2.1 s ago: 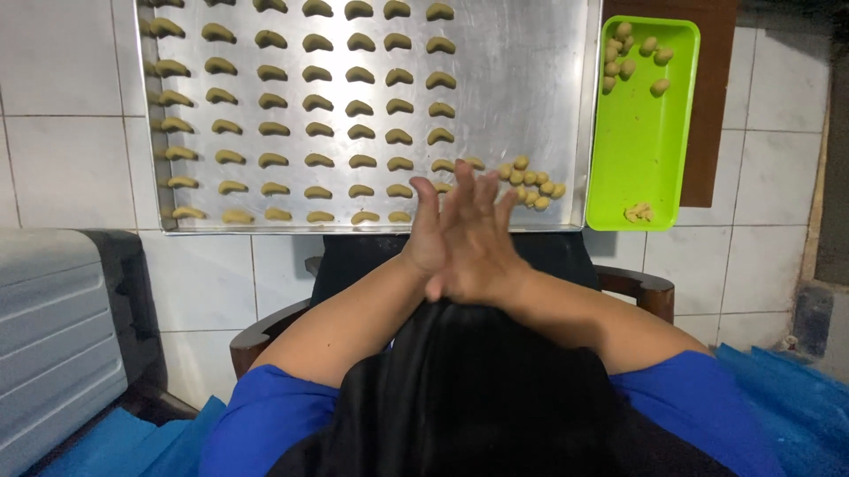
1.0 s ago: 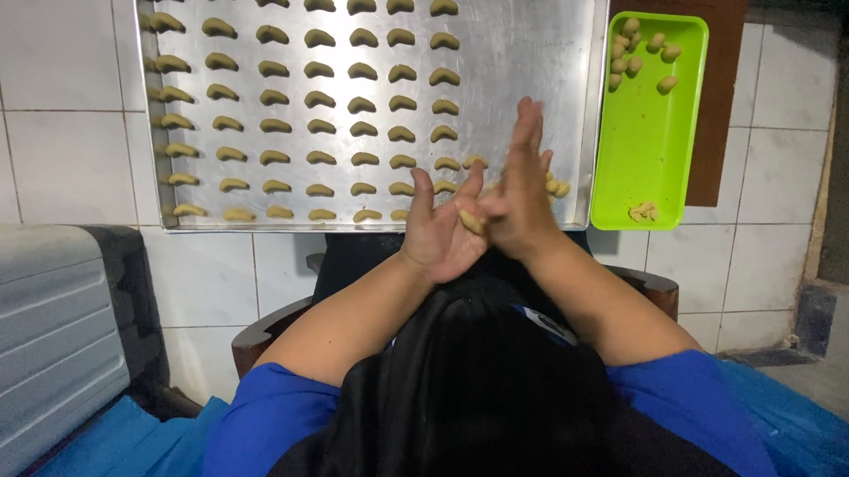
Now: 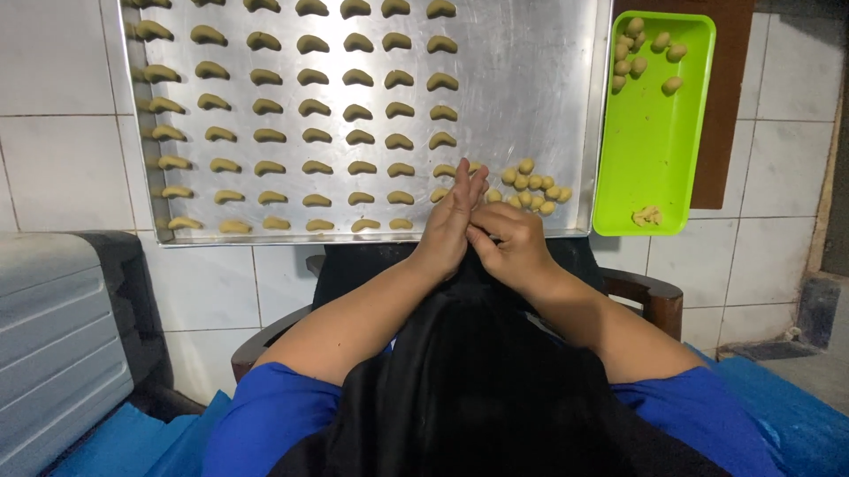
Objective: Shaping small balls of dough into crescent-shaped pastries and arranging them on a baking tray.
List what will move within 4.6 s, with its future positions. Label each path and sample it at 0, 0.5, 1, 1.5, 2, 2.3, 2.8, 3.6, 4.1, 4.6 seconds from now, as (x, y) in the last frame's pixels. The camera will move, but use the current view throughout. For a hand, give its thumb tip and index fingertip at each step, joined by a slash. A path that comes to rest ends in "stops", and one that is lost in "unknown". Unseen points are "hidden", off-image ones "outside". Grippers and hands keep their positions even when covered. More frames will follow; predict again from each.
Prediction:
small yellow dough piece: (459, 225) (458, 215) (465, 176) (470, 143) stops
left hand: (462, 189)/(467, 160) (439, 168)/(469, 165) (454, 168)/(468, 163) (455, 155)/(451, 137) (456, 152)/(459, 140) (459, 149)/(459, 145) (442, 141)/(443, 133) (434, 163)/(503, 174) (419, 169)/(501, 166) (412, 179)/(494, 175)
right hand: (464, 224)/(462, 221) (459, 213)/(455, 203) (459, 207)/(454, 207) (474, 143)/(476, 133) (486, 148)/(485, 134) (484, 151)/(478, 140) (494, 192)/(496, 181) (444, 233)/(446, 166) (442, 253)/(476, 167) (440, 244)/(461, 173)

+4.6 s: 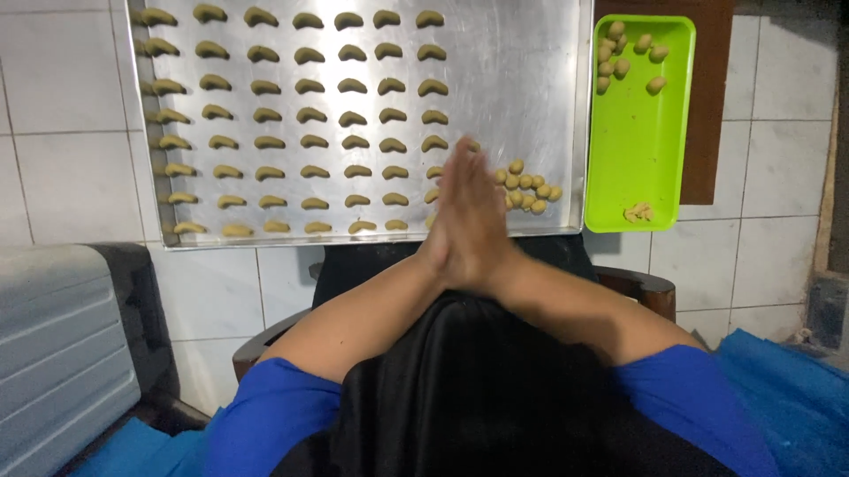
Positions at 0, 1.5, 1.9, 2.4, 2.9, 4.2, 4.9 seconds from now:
left hand: (403, 175)/(483, 170) (412, 182)/(494, 157) (403, 176)/(494, 170) (409, 180)/(499, 171) (419, 180)/(484, 152) (406, 177)/(486, 165) (404, 175)/(485, 144)
right hand: (430, 235)/(447, 165) (419, 283)/(451, 186) (421, 280)/(467, 174) (435, 230)/(490, 148) (427, 284)/(468, 175) (428, 264)/(472, 166) (419, 292)/(451, 188)

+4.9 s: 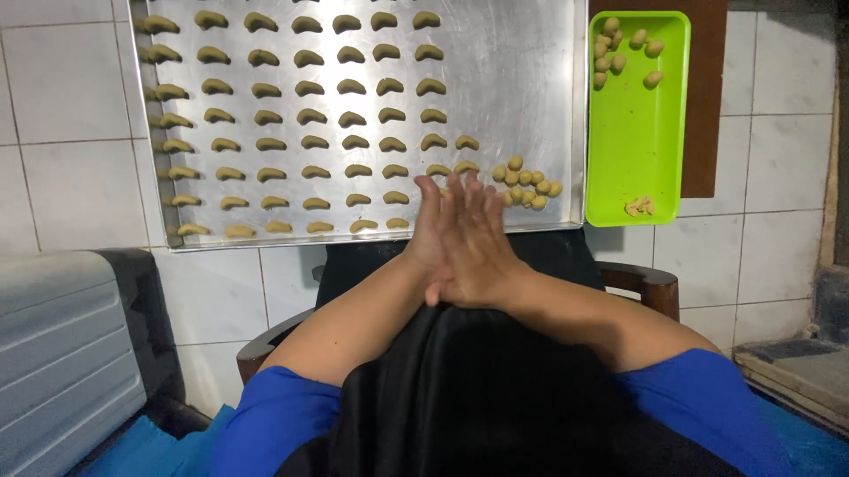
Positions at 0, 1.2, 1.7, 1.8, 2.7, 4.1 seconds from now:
left hand: (405, 172)/(486, 141) (399, 173)/(495, 166) (415, 210)/(487, 174) (407, 210)/(467, 165) (400, 178)/(489, 156) (445, 175)/(456, 156)
right hand: (421, 289)/(452, 185) (452, 218)/(474, 146) (436, 245)/(482, 141) (417, 292)/(459, 173) (436, 212)/(480, 139) (460, 233)/(458, 214)

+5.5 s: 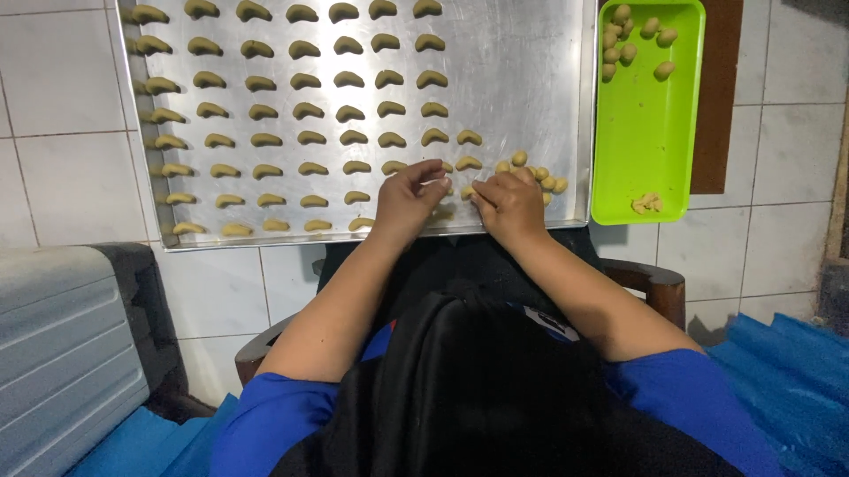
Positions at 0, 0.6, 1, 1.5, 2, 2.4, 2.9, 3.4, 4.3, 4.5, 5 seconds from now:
small yellow dough piece: (503, 168) (503, 168) (503, 168) (502, 169) (501, 170) (470, 188) hidden hidden hidden hidden hidden
left hand: (447, 181)/(438, 162) (453, 196)/(453, 186) (463, 191)/(460, 189) (462, 187)/(461, 186) (435, 188)/(436, 163) (444, 152)/(464, 153) (414, 172)/(491, 171) (420, 207)/(469, 194) (406, 171)/(478, 158) (420, 179)/(495, 163) (408, 175)/(491, 161)
right hand: (475, 195)/(474, 188) (492, 196)/(491, 191) (486, 189)/(487, 193) (483, 191)/(486, 198) (502, 182)/(505, 161) (460, 200)/(467, 178) (423, 288)/(427, 186) (439, 238)/(479, 133) (424, 278)/(460, 179) (429, 216)/(483, 139) (411, 325)/(450, 191)

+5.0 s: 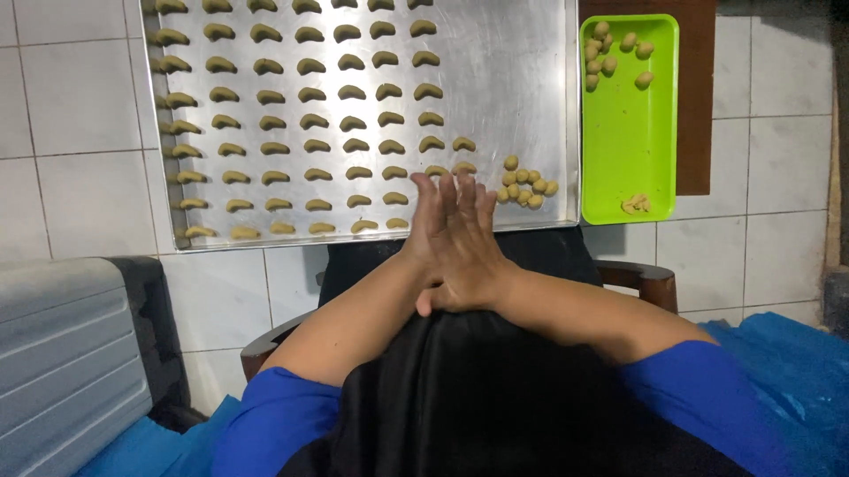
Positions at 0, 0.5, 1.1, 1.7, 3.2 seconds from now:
left hand: (405, 169)/(482, 159) (363, 201)/(467, 198) (366, 274)/(412, 198) (382, 207)/(482, 223) (367, 190)/(469, 190)
right hand: (409, 312)/(444, 182) (386, 268)/(423, 168) (376, 304)/(402, 207) (411, 235)/(443, 173) (393, 301)/(417, 185)

